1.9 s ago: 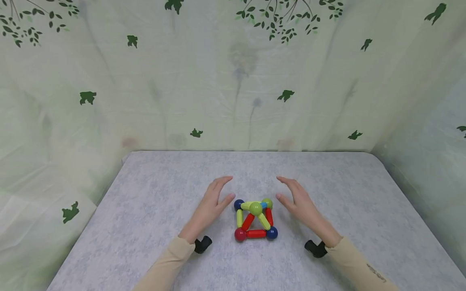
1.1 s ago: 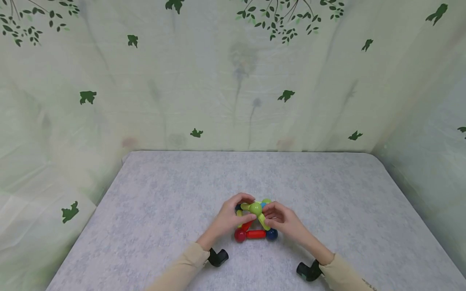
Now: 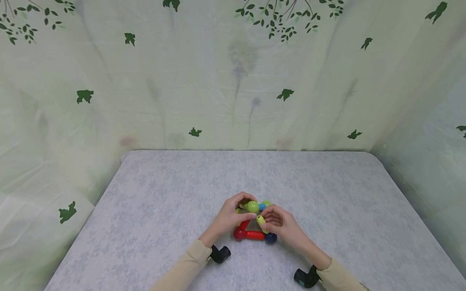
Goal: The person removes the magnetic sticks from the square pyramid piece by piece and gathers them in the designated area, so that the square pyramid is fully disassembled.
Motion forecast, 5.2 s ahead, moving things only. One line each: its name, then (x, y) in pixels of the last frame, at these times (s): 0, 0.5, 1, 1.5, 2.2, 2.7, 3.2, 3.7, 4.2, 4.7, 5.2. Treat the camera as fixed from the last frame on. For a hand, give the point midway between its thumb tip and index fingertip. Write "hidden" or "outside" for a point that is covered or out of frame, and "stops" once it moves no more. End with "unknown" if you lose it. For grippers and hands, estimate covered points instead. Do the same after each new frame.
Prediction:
green magnetic ball: (253, 207) (254, 212) (253, 210) (253, 210) (252, 209) (251, 209) (252, 207) (252, 207) (249, 207) (234, 199) (229, 196)
lime magnetic stick: (263, 224) (262, 231) (256, 231) (249, 231) (245, 230) (245, 231) (239, 228) (237, 227) stops
blue magnetic stick: (262, 207) (264, 213) (265, 215) (262, 218) (261, 221) (262, 224) (258, 230) (249, 236) (247, 237) stops
lime magnetic stick: (243, 206) hidden hidden hidden (259, 207) (259, 208) (261, 215) (260, 224) (258, 227) (258, 227) (260, 231)
red magnetic stick: (244, 225) (243, 228) (243, 221) (243, 213) (242, 212) (241, 212) (241, 209) (243, 209) (246, 210) (249, 211) (253, 215)
green magnetic ball: (267, 205) (271, 210) (275, 216) (271, 230) (270, 236) (270, 234) (262, 245) (248, 253) (245, 254) (245, 254) (243, 257)
lime magnetic stick: hidden hidden hidden hidden hidden (267, 221) (265, 230) (259, 240) (257, 242) (257, 242) (258, 247)
magnetic stick-and-ball pyramid base: (254, 225) (255, 228) (256, 227) (253, 225) (253, 225) (252, 225) (250, 227) (248, 232) stops
left hand: (250, 208) (251, 212) (250, 212) (252, 212) (250, 209) (250, 210) (249, 208) (249, 209) (246, 207) (231, 199) (225, 196)
right hand: (254, 219) (258, 211) (255, 214) (255, 219) (256, 220) (251, 206) (255, 215) (256, 225) (251, 214) (243, 209) (246, 213)

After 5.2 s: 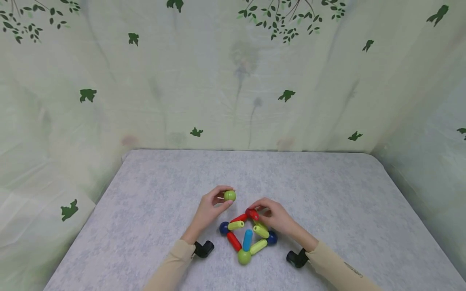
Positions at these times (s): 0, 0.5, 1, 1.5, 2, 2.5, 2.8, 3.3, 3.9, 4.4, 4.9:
green magnetic ball: (230, 196) (234, 188) (239, 175) (242, 168) stops
lime magnetic stick: (236, 226) (244, 224) (247, 224) (247, 224) (248, 224) (250, 221) (249, 220) (250, 220) (250, 211) (240, 206) (214, 186)
lime magnetic stick: (261, 231) (266, 239) (268, 242) (269, 241) (269, 242) (270, 240) (270, 240) (269, 239) stops
red magnetic stick: (253, 215) (263, 220) (267, 221) (267, 221) (268, 222) (270, 221) stops
green magnetic ball: (244, 257) (244, 258) (244, 257) (244, 257) (245, 257) (244, 253) (244, 253) (244, 251) stops
magnetic stick-and-ball pyramid base: (248, 234) (254, 238) (256, 238) (257, 238) (257, 238) (258, 235) stops
left hand: (226, 196) (230, 187) (234, 174) (237, 168) (234, 166) (229, 188) (239, 213) (245, 221) (246, 213) (234, 206) (209, 186)
right hand: (247, 213) (256, 218) (260, 219) (260, 220) (261, 220) (263, 218) stops

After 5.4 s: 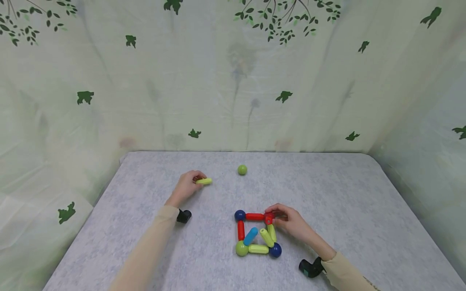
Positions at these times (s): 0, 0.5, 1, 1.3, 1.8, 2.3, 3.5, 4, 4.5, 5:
blue magnetic stick: (250, 236) (250, 237) (251, 236) (251, 236) (251, 232) (252, 231) (231, 211) (207, 193) (203, 187) (204, 185)
left hand: (198, 182) (197, 180) (199, 179) (212, 192) (241, 226) (247, 232) (227, 211) (204, 193) (198, 187) (198, 184)

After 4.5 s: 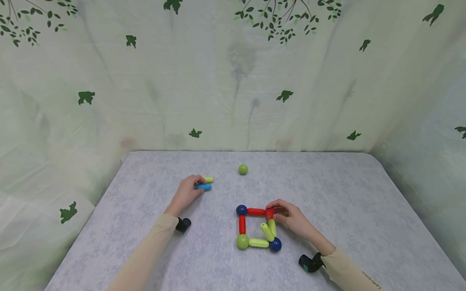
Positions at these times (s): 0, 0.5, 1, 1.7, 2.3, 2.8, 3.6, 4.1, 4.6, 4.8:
lime magnetic stick: (267, 232) (267, 232) (261, 229) (251, 219) (248, 218) (239, 209) (204, 190) stops
red magnetic stick: (269, 213) (269, 214) (269, 213) (267, 216) (265, 220) stops
green magnetic ball: (242, 242) (243, 242) (236, 231) (237, 203) (241, 202) stops
lime magnetic stick: (258, 242) (259, 243) (250, 237) (244, 222) (242, 220) stops
magnetic stick-and-ball pyramid base: (257, 227) (257, 227) (254, 223) (255, 214) stops
left hand: (198, 187) (198, 184) (217, 196) (245, 221) (242, 218) (232, 210) (196, 191) (196, 188) (201, 188) (215, 193)
right hand: (263, 212) (263, 212) (263, 212) (264, 219) (264, 225) (265, 204) (260, 199) stops

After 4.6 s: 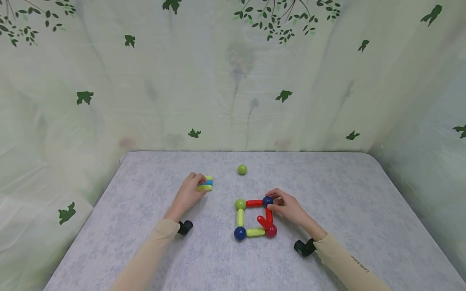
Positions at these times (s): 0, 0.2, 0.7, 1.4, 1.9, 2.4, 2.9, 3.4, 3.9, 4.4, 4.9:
red magnetic stick: (264, 222) (263, 222) (262, 225) (259, 228) (257, 222) (240, 216) (212, 197) (204, 193) stops
left hand: (201, 188) (214, 194) (246, 222) (256, 233) (253, 226) (236, 218) (208, 199) (199, 193) (202, 191) (231, 206) (236, 209)

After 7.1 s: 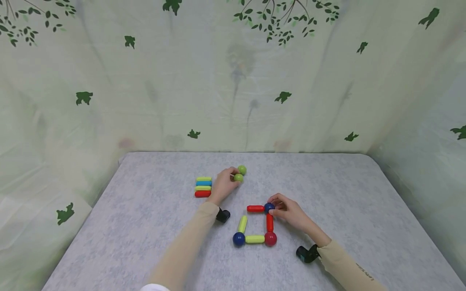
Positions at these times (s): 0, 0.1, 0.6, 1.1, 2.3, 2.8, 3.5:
green magnetic ball: (239, 178) (239, 178) (229, 182) stops
lime magnetic stick: (242, 224) (242, 224) (242, 224) (242, 224) (234, 217) (207, 201) (203, 198)
left hand: (233, 178) (233, 177) (228, 181) (232, 210) (230, 216) (202, 201) (197, 198)

